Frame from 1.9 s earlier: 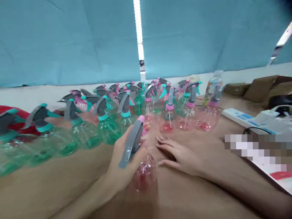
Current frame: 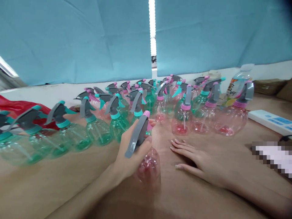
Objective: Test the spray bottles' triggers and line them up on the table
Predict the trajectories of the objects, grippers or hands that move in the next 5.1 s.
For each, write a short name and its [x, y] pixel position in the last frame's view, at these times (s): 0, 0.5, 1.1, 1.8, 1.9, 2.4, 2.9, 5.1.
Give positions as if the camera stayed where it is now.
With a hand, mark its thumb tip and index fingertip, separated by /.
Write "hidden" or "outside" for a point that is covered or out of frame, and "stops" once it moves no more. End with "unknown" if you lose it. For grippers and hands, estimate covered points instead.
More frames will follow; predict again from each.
left hand: [149, 138]/[153, 124] [150, 140]/[154, 129] [150, 139]/[150, 137] [147, 143]/[150, 139] [147, 144]/[150, 141] [146, 141]/[148, 141] [149, 142]/[152, 123] [147, 145]/[154, 129]

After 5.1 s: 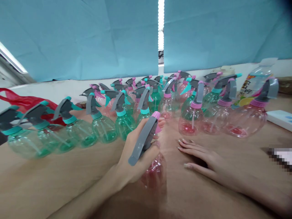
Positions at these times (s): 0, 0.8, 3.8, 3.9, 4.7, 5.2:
left hand: [156, 145]/[163, 127] [159, 144]/[165, 124] [162, 141]/[166, 120] [164, 140]/[166, 120] [162, 143]/[166, 122] [158, 143]/[161, 136]

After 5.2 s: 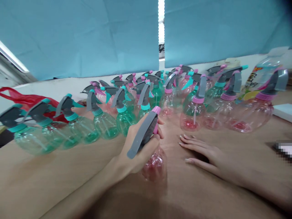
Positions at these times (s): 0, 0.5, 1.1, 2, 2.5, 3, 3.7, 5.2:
pink spray bottle with grey head: [151, 150] [152, 149] [176, 155] [200, 157] [179, 131] [171, 114] [173, 109] [173, 109]
pink spray bottle with grey head: [194, 108] [194, 108] [194, 108] [194, 108] [194, 108] [194, 108] [195, 108] [193, 158]
left hand: [159, 138]/[161, 132] [158, 135]/[162, 119] [177, 133]/[179, 116] [195, 132]/[201, 118] [180, 128]/[172, 107] [160, 155]/[166, 148] [170, 144]/[175, 139] [219, 141]/[210, 121]
right hand: [188, 162]/[180, 144] [188, 161]/[180, 144] [188, 167]/[179, 143] [183, 173]/[185, 144] [174, 142]/[176, 125] [169, 124]/[174, 113] [199, 121]/[197, 117] [184, 188]/[187, 149]

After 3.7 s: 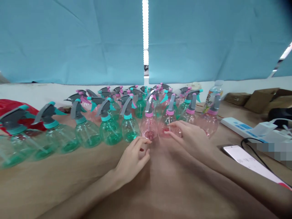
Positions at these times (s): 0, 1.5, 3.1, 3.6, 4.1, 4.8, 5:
pink spray bottle with grey head: [169, 120] [161, 160] [138, 161] stops
left hand: [147, 150]/[152, 146] [176, 145]/[172, 130] [144, 152]/[149, 142] [146, 152]/[151, 142] [147, 146]/[146, 137] [146, 148]/[147, 136] [145, 147]/[147, 135]
right hand: [170, 130]/[170, 127] [152, 184]/[159, 153] [166, 182]/[161, 156] [168, 183]/[162, 156] [169, 180]/[163, 157] stops

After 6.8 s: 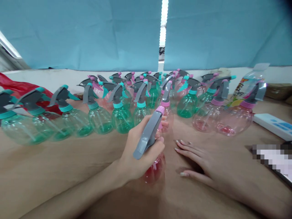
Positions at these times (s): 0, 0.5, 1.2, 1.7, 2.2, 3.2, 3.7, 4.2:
left hand: [161, 140]/[165, 128] [160, 141]/[164, 129] [161, 140]/[165, 129] [162, 139]/[166, 128] [161, 139]/[167, 130] [158, 141]/[159, 137] stops

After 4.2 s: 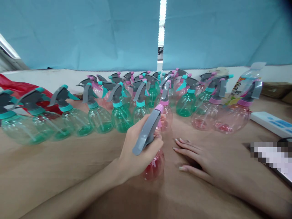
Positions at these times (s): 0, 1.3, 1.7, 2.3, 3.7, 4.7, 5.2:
pink spray bottle with grey head: [151, 148] [151, 149] [150, 149] [152, 148] [151, 148] [154, 148] [175, 145]
left hand: [157, 137]/[158, 135] [161, 136]/[165, 131] [160, 137]/[161, 135] [159, 136]/[159, 132] [161, 136]/[166, 123] [161, 137]/[168, 126] [183, 134]/[186, 116]

